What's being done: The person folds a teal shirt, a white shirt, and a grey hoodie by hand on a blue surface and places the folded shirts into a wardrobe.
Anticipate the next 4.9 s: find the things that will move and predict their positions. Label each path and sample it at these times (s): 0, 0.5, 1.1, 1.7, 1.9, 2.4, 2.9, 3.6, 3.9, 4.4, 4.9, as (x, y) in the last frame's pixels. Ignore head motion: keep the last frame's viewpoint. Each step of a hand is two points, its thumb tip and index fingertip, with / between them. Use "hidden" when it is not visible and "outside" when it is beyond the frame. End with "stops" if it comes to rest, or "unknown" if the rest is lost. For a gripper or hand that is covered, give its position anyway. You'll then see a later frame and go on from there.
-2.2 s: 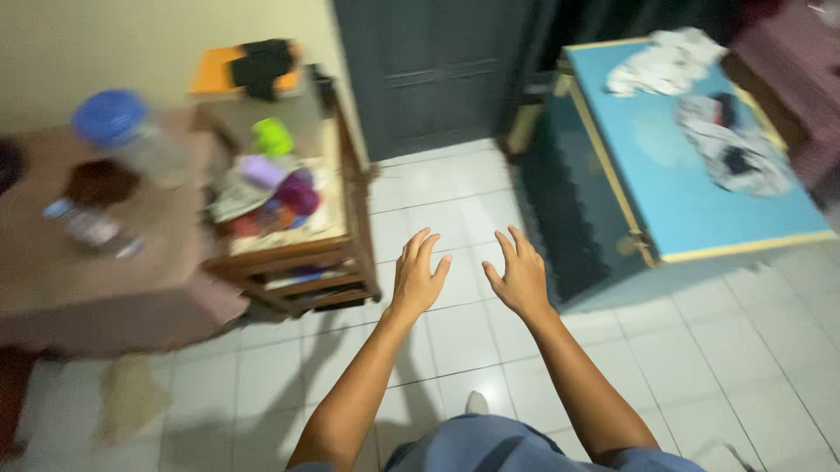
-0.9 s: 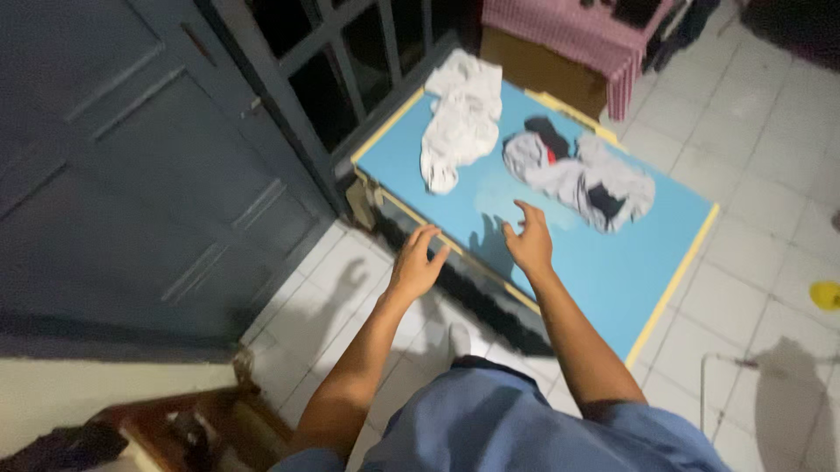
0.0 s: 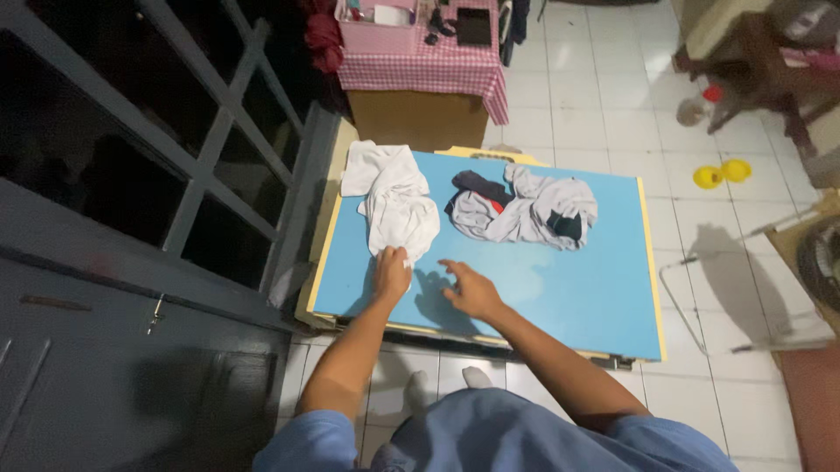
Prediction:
white shirt: (394, 201) (402, 225) (449, 232) (481, 244) (469, 242) (448, 228) (454, 231) (459, 230) (467, 238) (474, 252) (486, 246)
left hand: (411, 268)/(407, 258) (361, 223)/(364, 216) (457, 265)/(443, 247) (464, 224)/(457, 219) (378, 206)/(373, 205) (224, 236)/(228, 234) (427, 287)/(416, 264) (389, 207)/(384, 205) (376, 219)/(372, 221) (414, 205)/(412, 207) (499, 285)/(476, 255)
right hand: (446, 295)/(441, 262) (437, 257)/(438, 239) (475, 205)/(456, 214) (515, 244)/(504, 231) (549, 227)/(543, 225) (640, 186)/(619, 178) (513, 255)/(525, 225) (505, 237)/(505, 233) (570, 198)/(564, 205) (492, 250)/(484, 236) (495, 200)/(486, 204)

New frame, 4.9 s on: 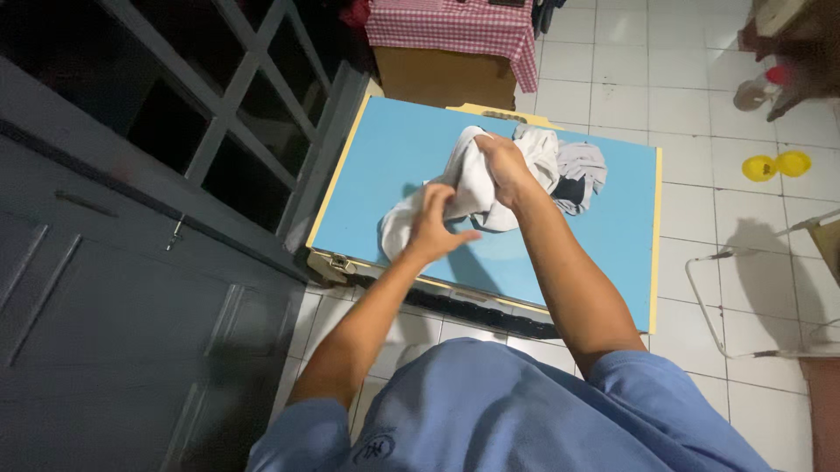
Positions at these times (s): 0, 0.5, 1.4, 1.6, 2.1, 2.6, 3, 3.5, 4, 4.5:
white shirt: (466, 187) (474, 191) (484, 216) (507, 226) (494, 219) (507, 218) (492, 189) (539, 203) (511, 215) (540, 247)
left hand: (472, 223)/(453, 192) (452, 182)/(456, 186) (360, 181)/(360, 170) (436, 217)/(419, 197) (521, 251)/(518, 215) (463, 182)/(468, 168) (391, 148)/(384, 137) (484, 165)/(491, 171) (492, 124)/(505, 122) (522, 237)/(513, 215)
right hand: (477, 139)/(468, 144) (460, 198)/(462, 191) (604, 199)/(599, 190) (588, 212)/(583, 202) (560, 230)/(551, 227) (582, 225)/(582, 206) (631, 156)/(622, 151) (625, 143)/(630, 128) (523, 233)/(520, 228) (561, 150)/(546, 161)

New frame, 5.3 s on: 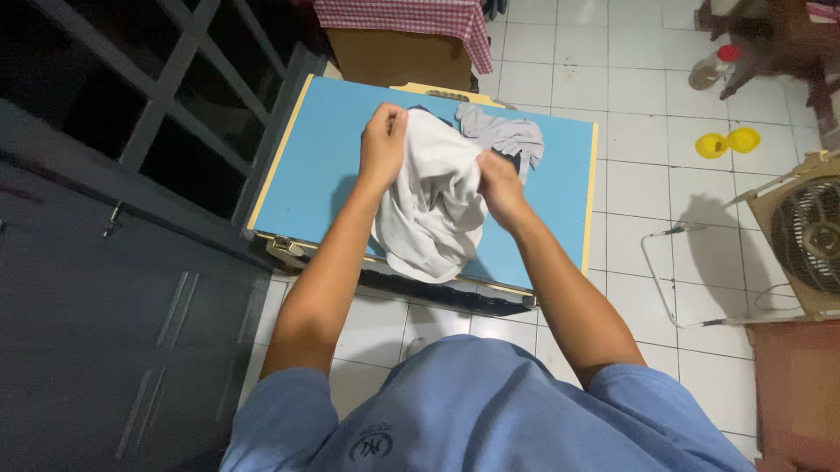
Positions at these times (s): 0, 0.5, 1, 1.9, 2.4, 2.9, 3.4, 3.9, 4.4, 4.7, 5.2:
white shirt: (430, 197) (441, 218) (433, 217) (418, 214) (428, 230) (439, 214) (421, 208) (425, 220) (424, 213) (409, 197) (418, 225)
left hand: (404, 113)/(404, 119) (438, 168)/(429, 154) (413, 149)/(422, 157) (347, 166)/(362, 162) (429, 168)/(436, 170) (424, 210)/(412, 202) (402, 116)/(436, 130) (399, 154)/(432, 139) (381, 156)/(421, 144) (360, 154)/(355, 135) (392, 168)/(395, 145)
right hand: (477, 154)/(461, 159) (464, 140)/(451, 150) (465, 156)/(459, 169) (463, 200)/(462, 183) (434, 197)/(445, 180) (486, 116)/(481, 113) (448, 157)/(438, 164) (418, 191)/(415, 181) (418, 203)/(417, 197) (467, 136)/(468, 130) (401, 163)/(402, 154)

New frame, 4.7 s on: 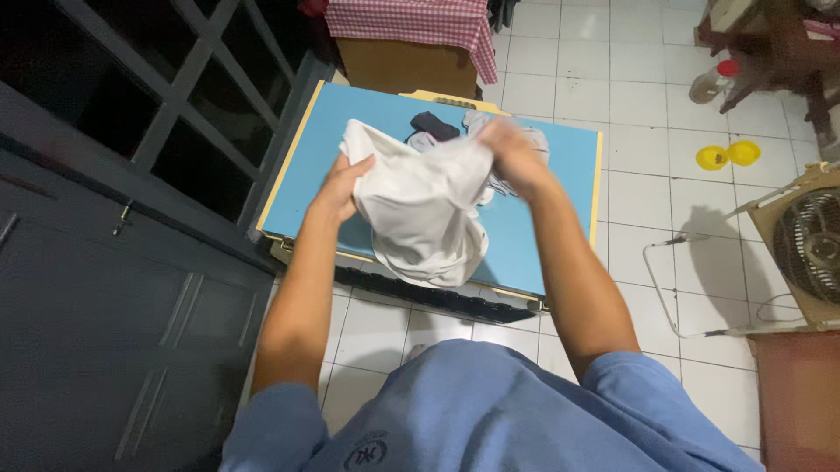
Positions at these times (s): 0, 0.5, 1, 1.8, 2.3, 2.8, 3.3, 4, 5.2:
white shirt: (420, 199) (428, 227) (420, 216) (416, 219) (425, 216) (418, 195) (437, 216) (442, 220) (447, 201)
left hand: (373, 157)/(367, 139) (403, 171)/(406, 149) (358, 154)/(358, 141) (411, 154)/(402, 152) (378, 188)/(369, 170) (315, 138)/(308, 142) (345, 185)/(319, 177) (317, 220)/(309, 218) (304, 150)/(309, 159)
right hand: (478, 140)/(478, 134) (414, 165)/(416, 156) (434, 167)/(431, 170) (424, 195)/(438, 170) (455, 171)/(453, 164) (528, 177)/(523, 173) (542, 198)/(557, 190) (543, 207)/(565, 210) (627, 153)/(633, 143)

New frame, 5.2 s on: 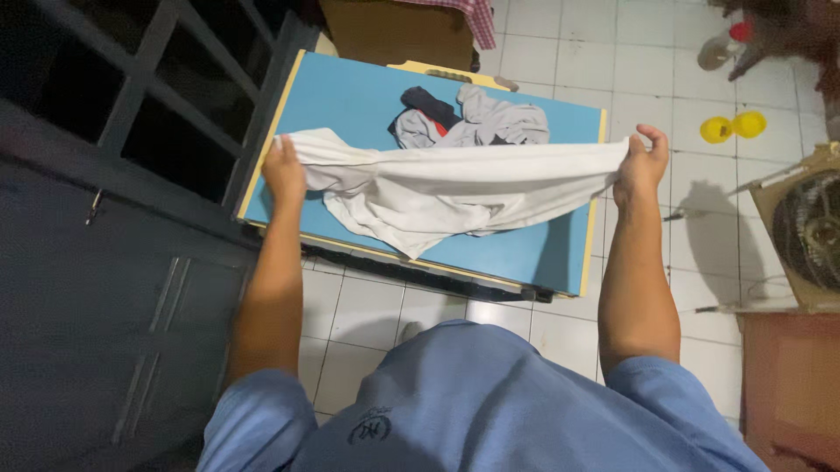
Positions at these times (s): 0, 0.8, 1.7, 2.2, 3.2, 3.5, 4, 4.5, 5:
white shirt: (440, 187) (453, 200) (450, 76) (454, 173) (462, 192) (465, 176) (452, 172) (460, 175) (462, 171)
left hand: (284, 134)/(290, 143) (368, 139)/(375, 143) (235, 18)/(246, 2) (317, 210)/(319, 208) (327, 275)/(329, 267) (355, 185)/(344, 154) (412, 100)/(406, 87) (426, 81)/(420, 79) (373, 130)/(363, 128)
right hand: (634, 139)/(640, 128) (592, 158)/(584, 144) (706, 89)/(712, 76) (546, 266)/(556, 242) (565, 283)/(560, 277) (564, 219)/(569, 205) (529, 122)/(526, 92) (532, 118)/(538, 108) (570, 118)/(575, 111)

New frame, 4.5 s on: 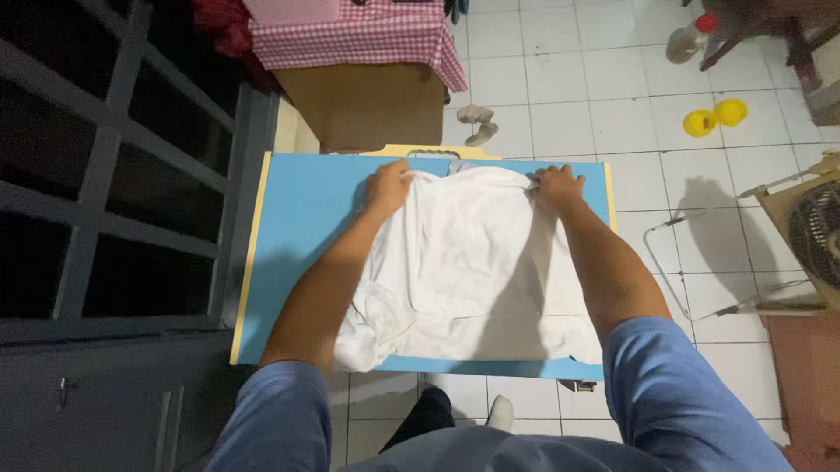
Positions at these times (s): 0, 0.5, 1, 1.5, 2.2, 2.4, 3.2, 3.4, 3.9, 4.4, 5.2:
white shirt: (466, 265) (473, 278) (487, 281) (482, 298) (472, 316) (463, 319) (463, 302) (463, 299) (457, 298) (458, 309) (444, 298)
left hand: (412, 177)/(405, 174) (367, 257)/(354, 254) (426, 216)/(412, 210) (374, 288)/(364, 264) (398, 344)/(385, 347) (395, 370)/(382, 361) (363, 282)/(349, 256) (412, 286)/(405, 261) (526, 325)/(529, 304) (509, 318)/(504, 296) (508, 283)/(490, 259)
right hand: (533, 191)/(536, 178) (582, 204)/(586, 195) (586, 251)/(582, 243) (594, 311)/(583, 298) (428, 373)/(408, 333) (404, 347)/(388, 338) (483, 293)/(500, 276) (573, 315)/(612, 308) (580, 309)/(601, 304) (533, 328)/(540, 301) (525, 273)/(540, 271)

